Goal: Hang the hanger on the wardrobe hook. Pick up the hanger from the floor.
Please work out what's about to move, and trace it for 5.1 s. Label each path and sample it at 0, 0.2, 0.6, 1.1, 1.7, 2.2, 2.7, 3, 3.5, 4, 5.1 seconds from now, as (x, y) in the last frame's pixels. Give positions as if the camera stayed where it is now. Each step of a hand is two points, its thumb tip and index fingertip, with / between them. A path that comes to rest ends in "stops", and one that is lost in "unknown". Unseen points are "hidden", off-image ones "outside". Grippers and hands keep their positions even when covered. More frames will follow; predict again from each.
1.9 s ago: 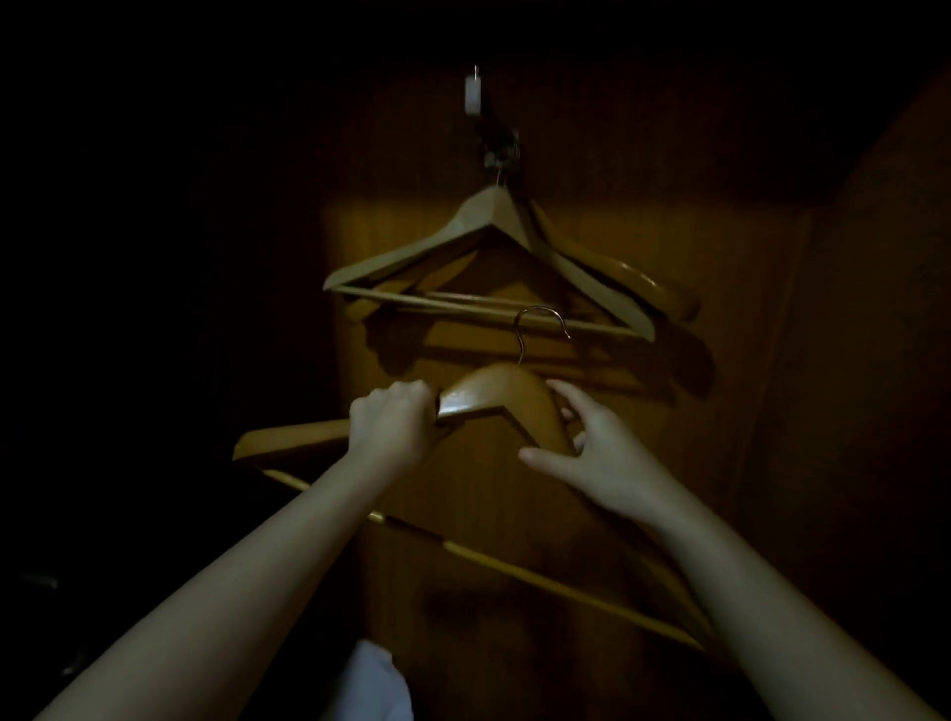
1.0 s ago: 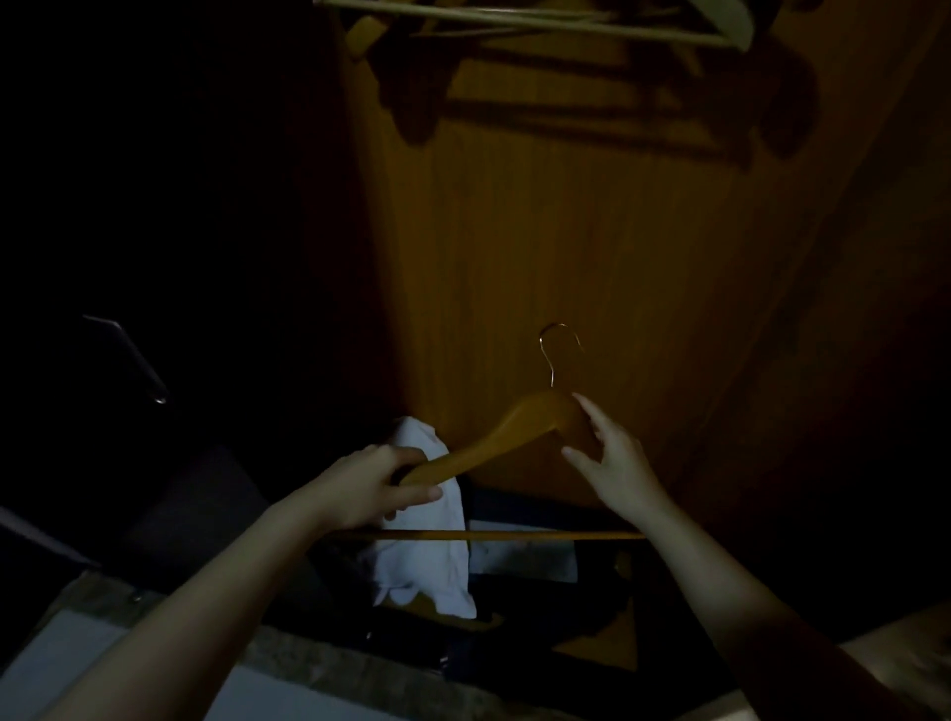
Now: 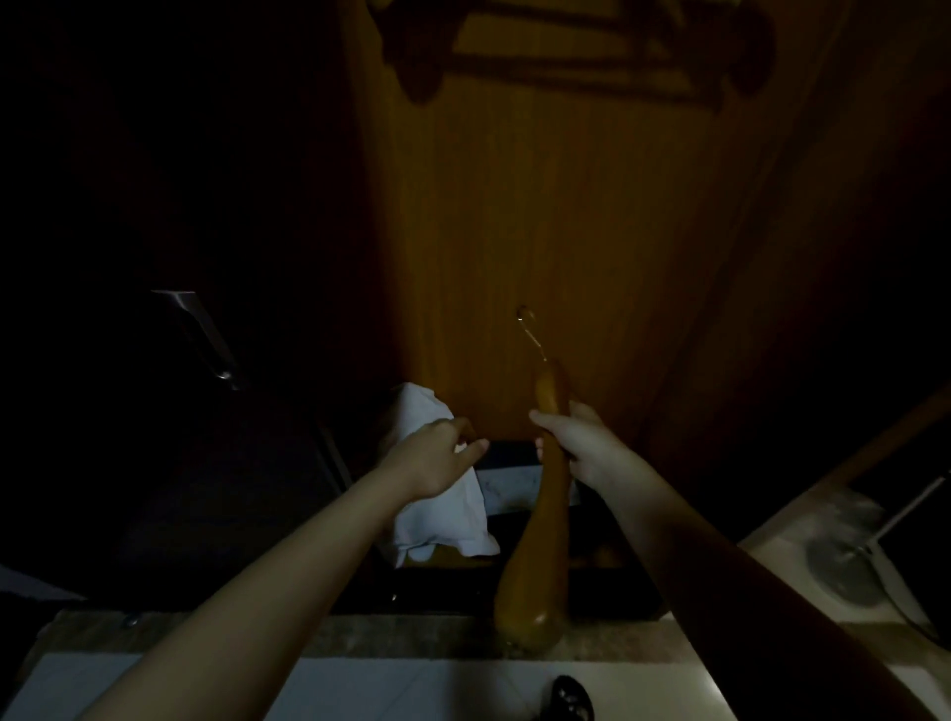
wide-shouldered wooden hanger: (551, 394) (566, 389) (580, 344) (637, 205) outside outside outside outside outside outside hidden
left hand: (488, 436)/(476, 438) (504, 434)/(492, 392) (554, 392)/(547, 321) (580, 257)/(596, 164) outside outside outside outside outside (626, 265)/(626, 249) outside
right hand: (526, 412)/(541, 403) (543, 413)/(566, 387) (600, 369)/(599, 360) (675, 227)/(658, 212) outside outside outside outside outside (674, 261)/(665, 240) outside

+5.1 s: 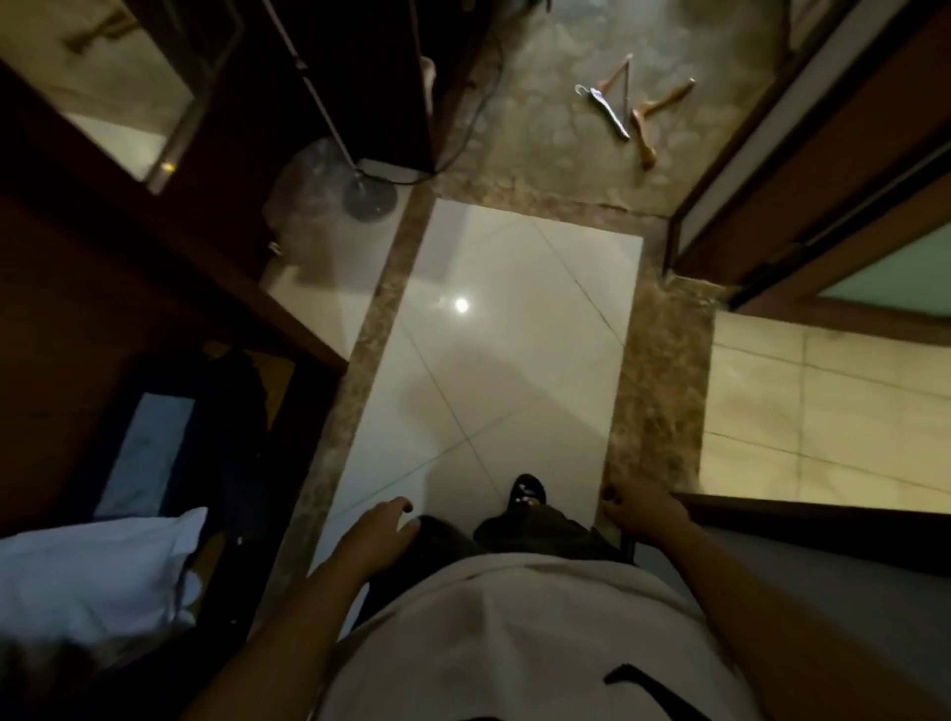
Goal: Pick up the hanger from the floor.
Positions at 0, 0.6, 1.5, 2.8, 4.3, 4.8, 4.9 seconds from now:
wide wooden hanger with dark center seam: (640, 116) (640, 116) (640, 116) (640, 116) (638, 116) (644, 96) (646, 85)
left hand: (419, 513)/(411, 502) (480, 361)/(480, 371) (480, 121)/(478, 133) outside (593, 97)/(593, 91) (598, 97)/(589, 94) (599, 97)/(588, 99)
right hand: (603, 501)/(601, 508) (673, 437)/(676, 455) (633, 101)/(627, 114) outside (628, 120)/(645, 116) (636, 96)/(647, 96) (638, 83)/(650, 86)

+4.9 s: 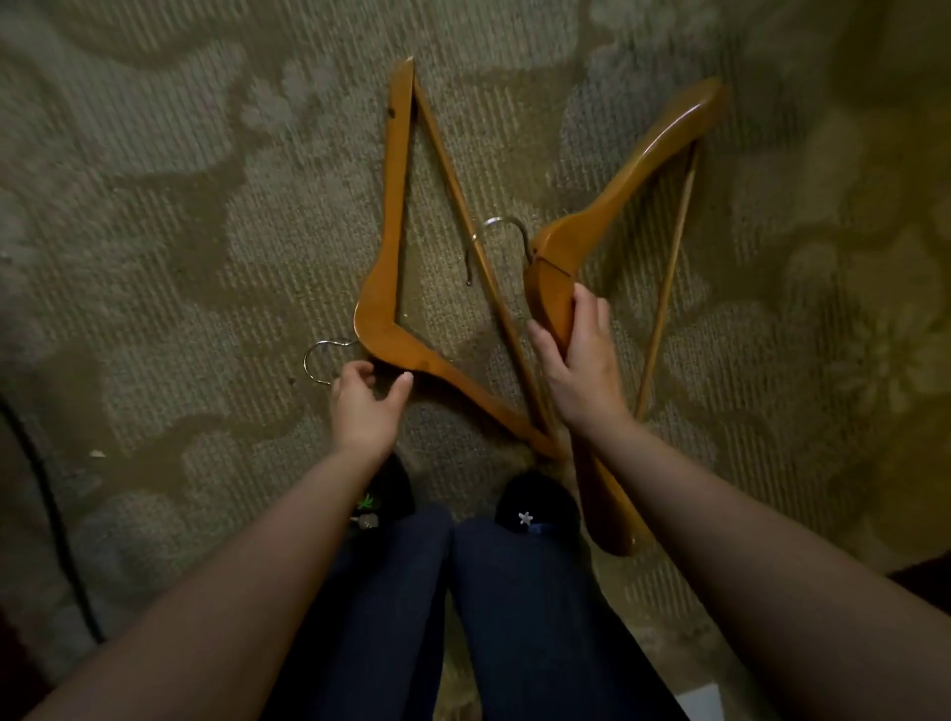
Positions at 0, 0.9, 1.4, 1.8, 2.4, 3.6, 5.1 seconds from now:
wide wooden hanger with dark center seam: (553, 268) (669, 268) outside hidden hidden hidden hidden
slim notched wooden hanger: (377, 327) (356, 323) outside hidden hidden hidden hidden
left hand: (406, 372)/(369, 362) (408, 345)/(402, 337) (66, 577)/(106, 487) unknown
right hand: (532, 318)/(571, 273) (606, 307)/(623, 293) outside/(875, 456) unknown

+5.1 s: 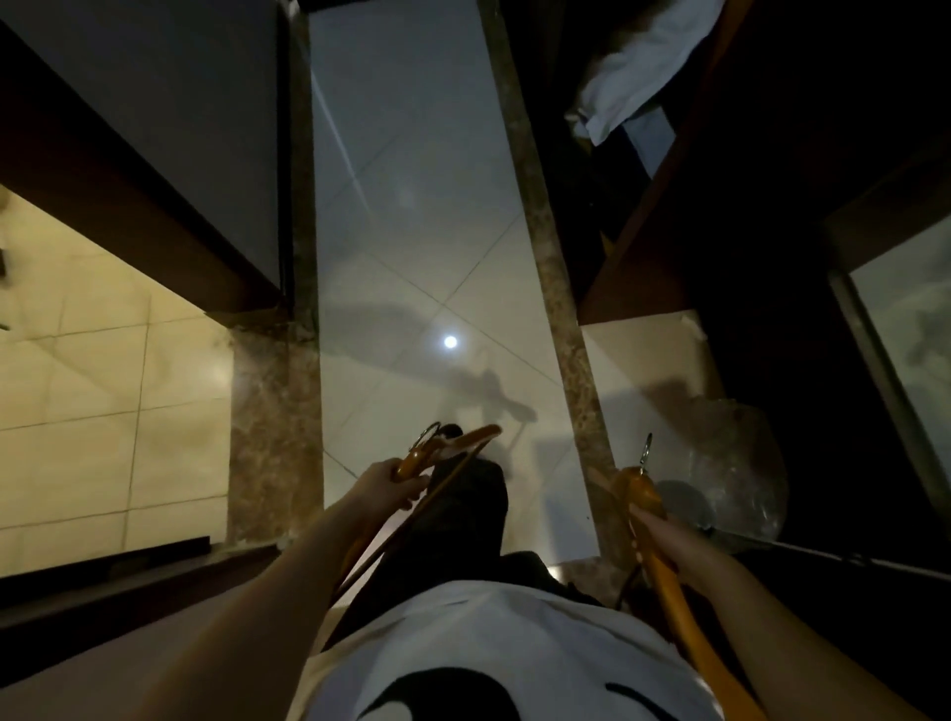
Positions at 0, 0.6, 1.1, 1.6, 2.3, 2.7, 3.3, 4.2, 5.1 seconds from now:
wide wooden hanger with dark center seam: (635, 491) (508, 207) (549, 91) outside outside outside outside outside outside
slim notched wooden hanger: (419, 458) (304, 314) (406, 93) outside outside outside outside outside outside
left hand: (425, 481)/(422, 482) (316, 324)/(310, 329) (414, 107)/(411, 107) (408, 4)/(404, 17) outside outside outside outside outside
right hand: (624, 505)/(624, 532) (507, 236)/(513, 260) (551, 121)/(559, 155) (543, 8)/(544, 47) outside outside outside outside outside

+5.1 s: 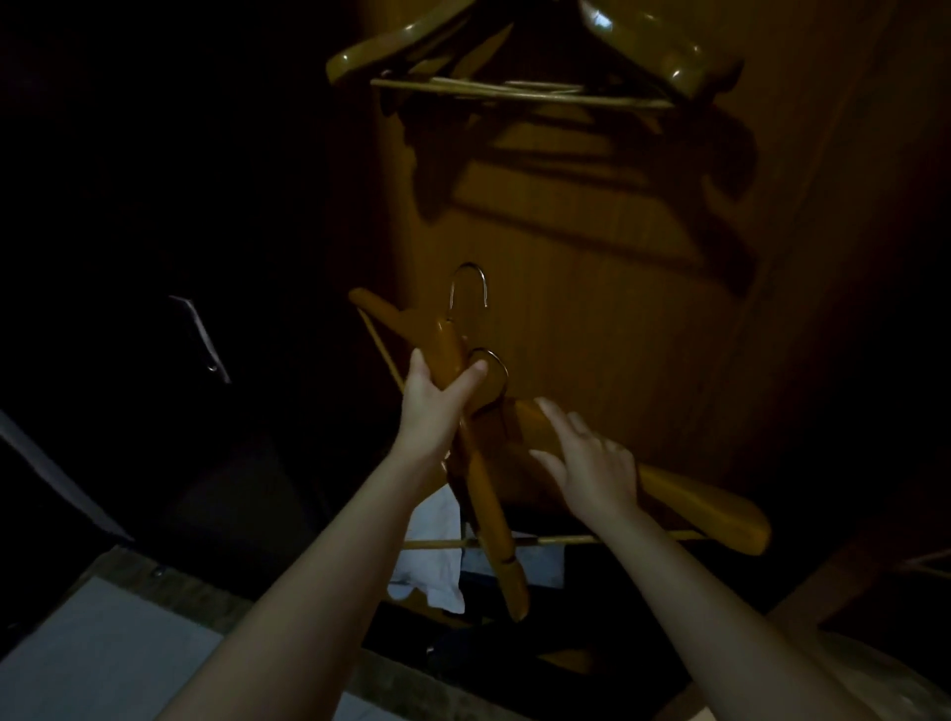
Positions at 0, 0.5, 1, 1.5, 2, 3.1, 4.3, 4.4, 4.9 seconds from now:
wide wooden hanger with dark center seam: (508, 419) (516, 367) (552, 130) outside outside outside stops
slim notched wooden hanger: (441, 351) (427, 292) (445, 129) outside outside (448, 109) (432, 413) (437, 377) (498, 153)
left hand: (483, 361)/(462, 340) (482, 299)/(457, 278) (489, 112)/(445, 84) outside outside (461, 102)/(444, 91) (393, 420)/(404, 441) (395, 381)/(410, 402) (397, 168)/(400, 55)
right hand: (532, 441)/(543, 385) (543, 387)/(554, 324) (574, 161)/(609, 56) outside outside (518, 109)/(531, 64) (434, 467)/(449, 372) (441, 425)/(457, 331) (482, 176)/(487, 41)

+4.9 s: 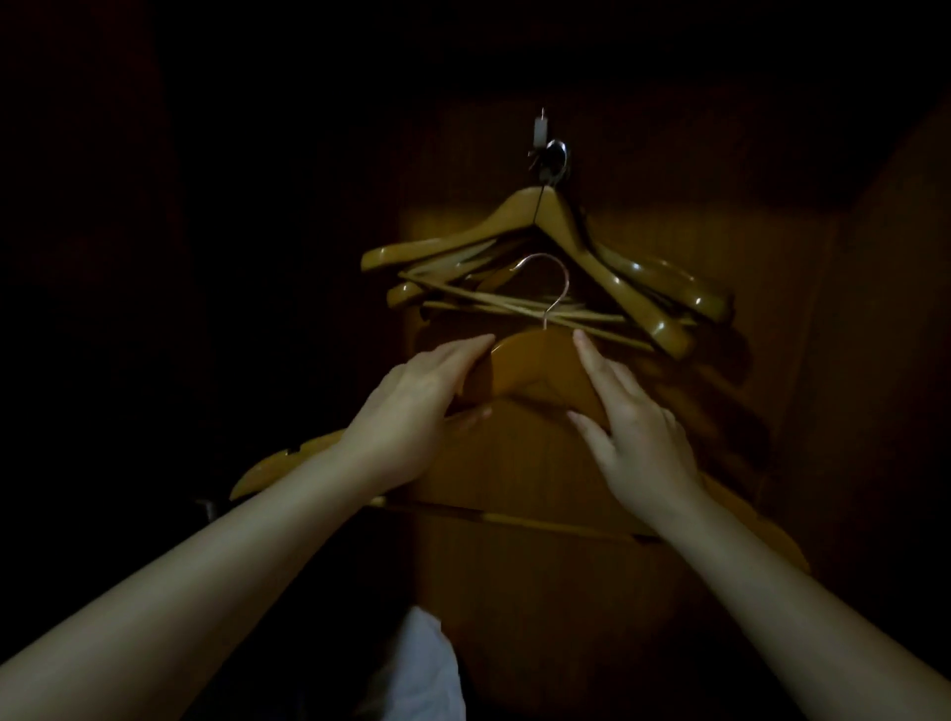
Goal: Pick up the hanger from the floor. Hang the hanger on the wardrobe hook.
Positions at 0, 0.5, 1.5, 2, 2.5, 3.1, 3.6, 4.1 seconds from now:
slim notched wooden hanger: (539, 361) (594, 195) (569, 217) (574, 221) (571, 226) (571, 226) hidden hidden
left hand: (486, 403)/(496, 318) (500, 193)/(506, 150) (492, 229)/(491, 216) (500, 246)/(483, 200) (511, 344)/(521, 304) outside outside unknown
right hand: (566, 411)/(580, 319) (575, 229)/(604, 142) (557, 235)/(567, 204) (565, 258)/(574, 203) (548, 337)/(553, 307) outside unknown

